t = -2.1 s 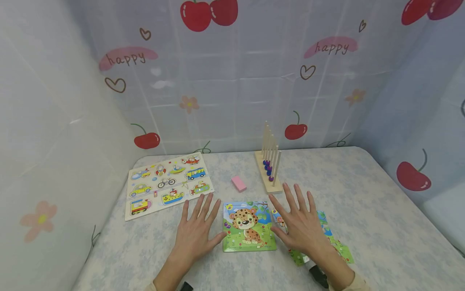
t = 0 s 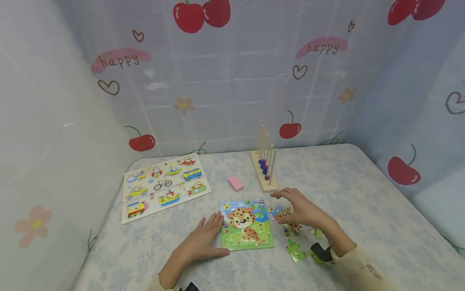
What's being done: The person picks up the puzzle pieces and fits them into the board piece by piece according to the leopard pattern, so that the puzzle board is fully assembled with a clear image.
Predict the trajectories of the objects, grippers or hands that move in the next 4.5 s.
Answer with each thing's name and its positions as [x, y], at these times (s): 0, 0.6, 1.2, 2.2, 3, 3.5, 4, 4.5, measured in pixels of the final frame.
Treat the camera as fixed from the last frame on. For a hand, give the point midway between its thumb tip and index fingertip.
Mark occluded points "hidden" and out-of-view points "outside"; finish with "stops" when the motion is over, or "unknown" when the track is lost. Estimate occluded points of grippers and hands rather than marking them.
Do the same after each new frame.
puzzle corner piece with sky and leopard ear: [278, 214] [277, 214] [276, 213] [276, 213] [272, 212] [253, 212] [231, 213] [229, 212]
right hand: [275, 209] [276, 214] [275, 215] [278, 213] [275, 211] [256, 210] [238, 212] [234, 212]

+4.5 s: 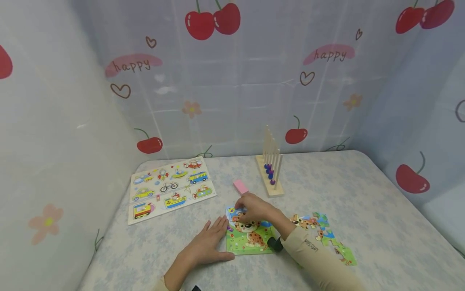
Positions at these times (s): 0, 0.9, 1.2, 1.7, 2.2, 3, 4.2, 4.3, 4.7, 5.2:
right hand: [239, 215] [239, 216] [239, 216] [251, 213] [264, 213] [296, 217] [311, 228] stops

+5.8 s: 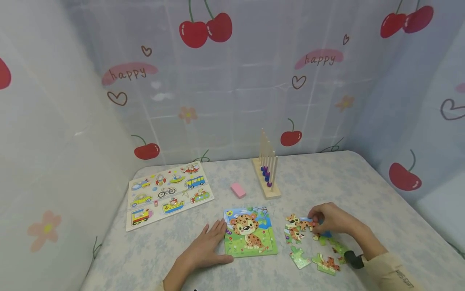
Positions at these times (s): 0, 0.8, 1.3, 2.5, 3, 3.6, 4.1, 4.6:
puzzle piece with leopard forehead: [309, 222] [311, 220] [292, 216] [247, 217] stops
right hand: [311, 226] [316, 221] [297, 216] [252, 218] stops

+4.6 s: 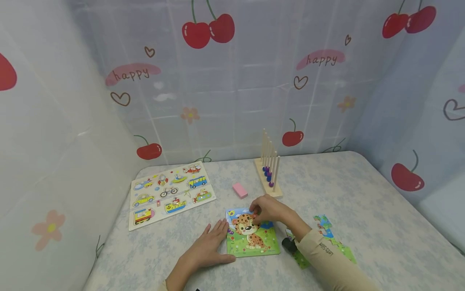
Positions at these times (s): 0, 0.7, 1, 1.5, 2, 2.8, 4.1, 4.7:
right hand: [253, 218] [271, 218] [288, 218] [314, 221] [325, 223] [328, 224] [329, 222] [319, 221]

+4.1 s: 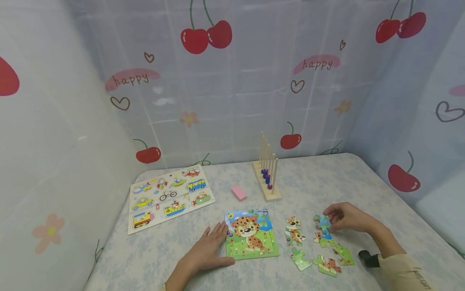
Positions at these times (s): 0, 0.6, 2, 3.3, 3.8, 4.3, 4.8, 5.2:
puzzle corner piece with blue-green tree: [323, 221] [314, 221] [262, 216] stops
right hand: [328, 223] [317, 222] [265, 217] [264, 218] [268, 217] [279, 215] [294, 224] [296, 227]

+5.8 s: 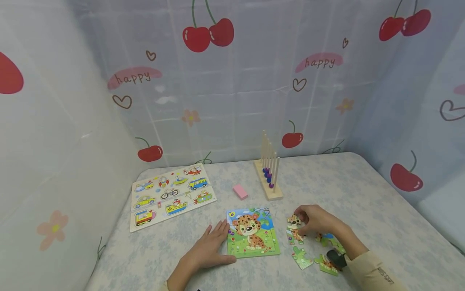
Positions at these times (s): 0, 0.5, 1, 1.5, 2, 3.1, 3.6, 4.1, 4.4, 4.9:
puzzle piece with leopard face: [294, 221] [293, 221] [294, 219] [288, 219] [268, 221] [288, 219] stops
right hand: [297, 226] [296, 224] [296, 221] [290, 221] [273, 222] [290, 221] [297, 234] [300, 240] [301, 240] [302, 237]

